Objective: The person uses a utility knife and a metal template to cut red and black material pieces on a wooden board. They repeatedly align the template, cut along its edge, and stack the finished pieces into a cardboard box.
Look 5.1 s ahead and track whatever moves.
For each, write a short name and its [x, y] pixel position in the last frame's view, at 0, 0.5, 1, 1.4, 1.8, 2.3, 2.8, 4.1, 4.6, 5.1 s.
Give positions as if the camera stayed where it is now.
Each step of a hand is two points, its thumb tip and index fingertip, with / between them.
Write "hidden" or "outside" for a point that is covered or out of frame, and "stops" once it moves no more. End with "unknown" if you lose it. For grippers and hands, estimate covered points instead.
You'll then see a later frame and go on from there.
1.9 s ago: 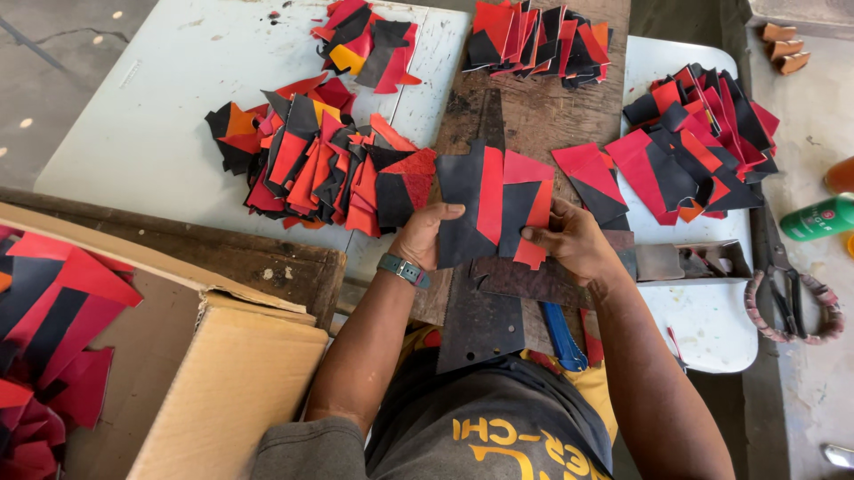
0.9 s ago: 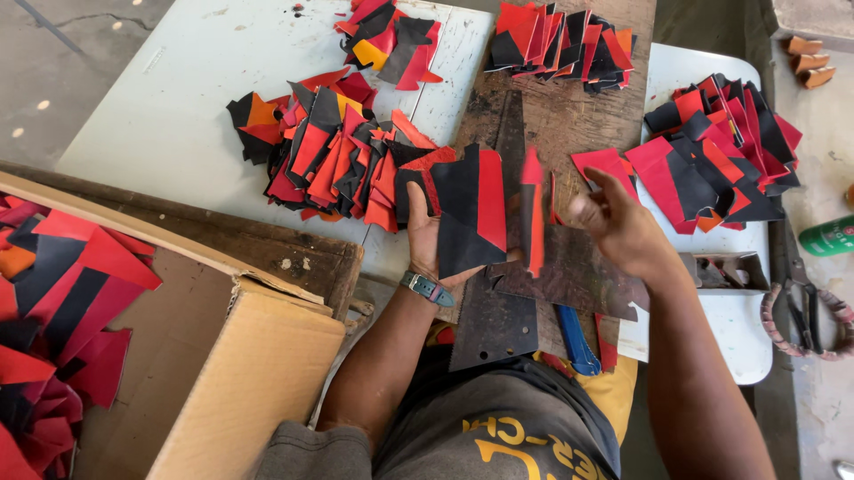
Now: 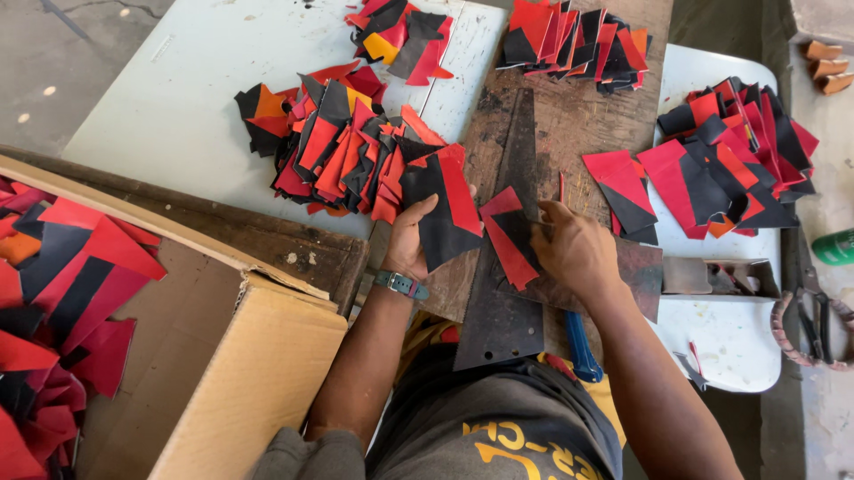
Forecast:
black leather piece with red edge stripe: [443, 207] [444, 206] [496, 211] [505, 214] [498, 224] [459, 217] [474, 223] [509, 199] [518, 190] [524, 185]
red leather piece with black center patch: [511, 237] [517, 207] [558, 210] [569, 216] [559, 221] [522, 214] [537, 225] [562, 209] [561, 200] [568, 197]
rusty rectangular metal template: [587, 277] [587, 277] [587, 277] [587, 277] [587, 277] [573, 279] [655, 206] [553, 268] [562, 257] [571, 253]
left hand: [431, 193]/[458, 178] [441, 202]/[466, 192] [489, 213]/[503, 207] [496, 206]/[513, 198] [462, 185]/[506, 184] [415, 188]/[464, 176] [436, 184]/[488, 181] [472, 197]/[507, 207] [469, 195]/[504, 204] [478, 190]/[521, 203]
right hand: [528, 229]/[535, 200] [539, 214]/[532, 195] [554, 219]/[561, 190] [544, 231]/[558, 192] [546, 231]/[560, 192] [561, 268]/[583, 205] [689, 188]/[689, 185] [573, 255]/[589, 222] [583, 246]/[588, 212] [591, 239]/[597, 226]

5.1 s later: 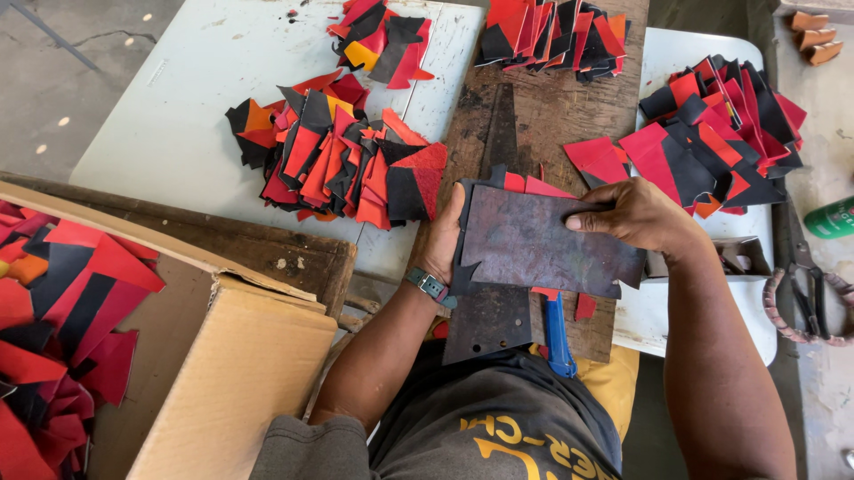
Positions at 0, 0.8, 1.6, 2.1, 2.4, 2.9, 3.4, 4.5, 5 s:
black leather piece with red edge stripe: [502, 179] [502, 177] [501, 174] [460, 228] [449, 208] [482, 207] [506, 202] [457, 188] [460, 214]
red leather piece with black center patch: [546, 188] [545, 184] [546, 182] [543, 276] [501, 201] [544, 206] [582, 201] [589, 230] [586, 233]
rusty rectangular metal template: [551, 243] [548, 240] [535, 242] [546, 227] [628, 248] [664, 267] stops
left hand: [457, 187]/[502, 196] [448, 188]/[496, 196] [447, 187]/[495, 193] [437, 182]/[491, 185] [404, 172]/[452, 163] [446, 164]/[492, 164] [503, 174]/[520, 175] [460, 190]/[461, 174] [443, 198]/[455, 190]
right hand: [570, 227]/[578, 214] [573, 226]/[586, 205] [568, 224]/[577, 206] [594, 211]/[604, 187] [678, 225]/[685, 219] [584, 230]/[602, 184] [601, 227]/[605, 195] [596, 252]/[604, 230] [592, 255]/[597, 233]

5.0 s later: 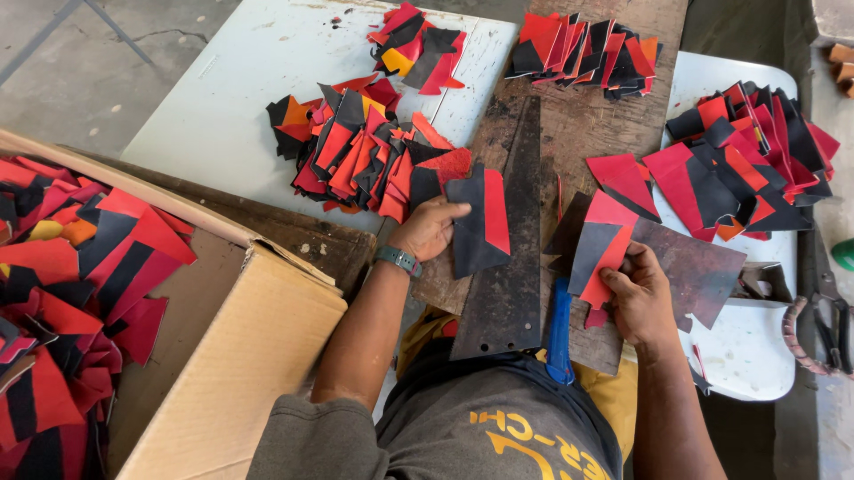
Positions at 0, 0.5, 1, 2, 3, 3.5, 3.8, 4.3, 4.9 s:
black leather piece with red edge stripe: [479, 220] [495, 229] [531, 217] [521, 217] [589, 248] [592, 239] [619, 239] [612, 233] [529, 181]
red leather piece with black center patch: [602, 248] [665, 279] [617, 275] [581, 226] [650, 267] [647, 257] [626, 264] [587, 276] [532, 293]
left hand: [464, 203]/[477, 196] [489, 212]/[503, 201] [524, 199]/[531, 189] [519, 201]/[528, 195] [601, 240]/[599, 226] [606, 231]/[610, 212] [625, 231]/[633, 213] [606, 228]/[612, 215] [510, 160]/[541, 164]
right hand: [607, 270]/[613, 249] [650, 265]/[603, 228] [619, 256]/[582, 250] [595, 241]/[599, 224] [669, 275]/[700, 265] [670, 269]/[686, 256] [635, 247]/[630, 227] [626, 244]/[633, 217] [565, 331]/[545, 278]

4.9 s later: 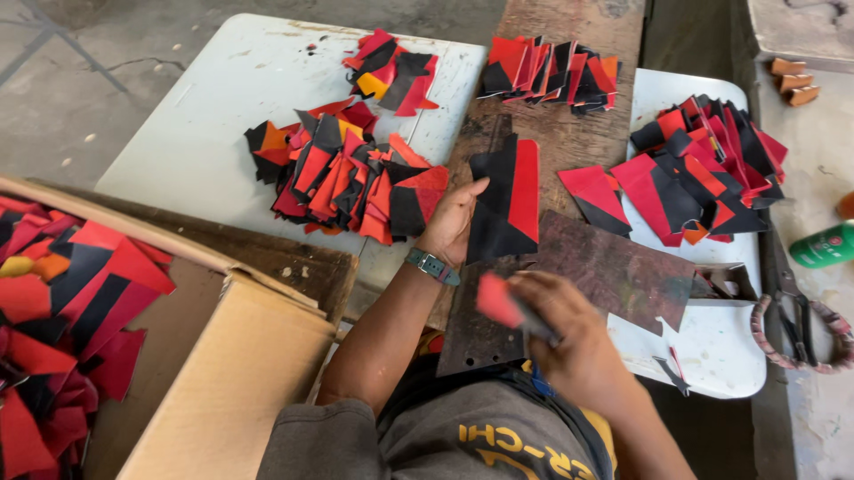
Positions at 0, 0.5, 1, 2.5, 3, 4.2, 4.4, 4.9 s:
black leather piece with red edge stripe: [504, 197] [502, 201] [511, 217] [496, 209] [510, 215] stops
red leather piece with black center patch: [511, 307] [461, 304] [462, 305] [610, 237] [592, 212] [568, 227] stops
left hand: [485, 178]/[515, 181] [480, 180]/[523, 183] [484, 181]/[516, 186] [480, 199]/[509, 205] [486, 199]/[519, 197] [486, 192]/[510, 193] stops
right hand: [545, 342]/[523, 292] [500, 349]/[463, 287] [480, 335]/[456, 292] [577, 283]/[570, 248] [575, 218]/[596, 202] [563, 233]/[573, 212] stops

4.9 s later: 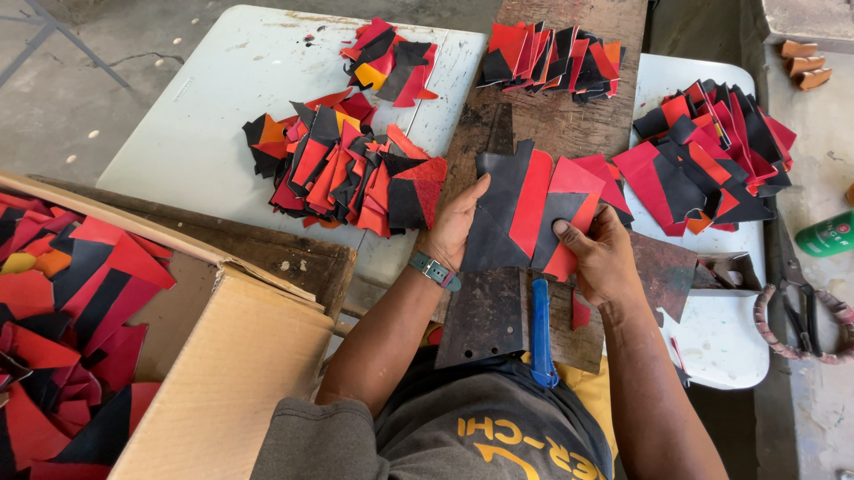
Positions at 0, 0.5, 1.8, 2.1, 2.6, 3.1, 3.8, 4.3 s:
black leather piece with red edge stripe: [507, 207] [500, 207] [504, 214] [507, 216] [529, 221] [536, 223] [560, 211] [557, 215]
red leather piece with black center patch: [567, 216] [560, 215] [560, 221] [563, 217] [565, 230] [578, 192] [589, 189] [598, 187]
left hand: [484, 178]/[510, 179] [476, 177]/[500, 176] [491, 197]/[508, 197] [493, 212]/[508, 201] [535, 220]/[537, 192] [535, 226]/[535, 195] [540, 246]/[503, 177] [535, 224]/[526, 207]
right hand: [560, 223]/[569, 205] [550, 221]/[564, 209] [550, 222]/[563, 200] [560, 222]/[593, 178] [565, 219]/[553, 192] [556, 225]/[545, 207] [582, 212]/[561, 201] [566, 220]/[560, 209]

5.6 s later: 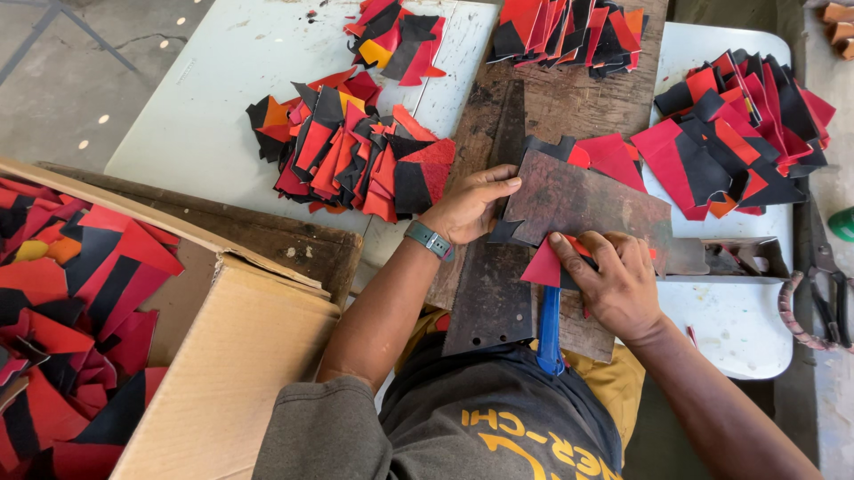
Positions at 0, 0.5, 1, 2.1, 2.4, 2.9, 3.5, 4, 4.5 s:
black leather piece with red edge stripe: [551, 153] [482, 139] [574, 192] [517, 5] [505, 18] stops
rusty rectangular metal template: [590, 209] [597, 234] [597, 234] [589, 234] [592, 223] [599, 233] stops
leather piece with red, orange and black triangles: [423, 173] [423, 173] [423, 173] [423, 173] [423, 173] [423, 173] [423, 173] [426, 158] [485, 157]
left hand: [514, 180]/[528, 176] [467, 142]/[463, 134] [548, 191]/[542, 176] [516, 9]/outside [475, 36]/[451, 25] [302, 149]/[287, 127] [377, 181]/[374, 140] [417, 155]/[412, 143] [454, 185]/[446, 173]
right hand: [578, 273]/[552, 237] [567, 279]/[575, 227] [599, 179]/[582, 165] [638, 229]/[639, 214] [598, 211]/[597, 192] [458, 253]/[451, 195] [435, 231]/[435, 189] [439, 240]/[436, 204] [482, 182]/[482, 163]

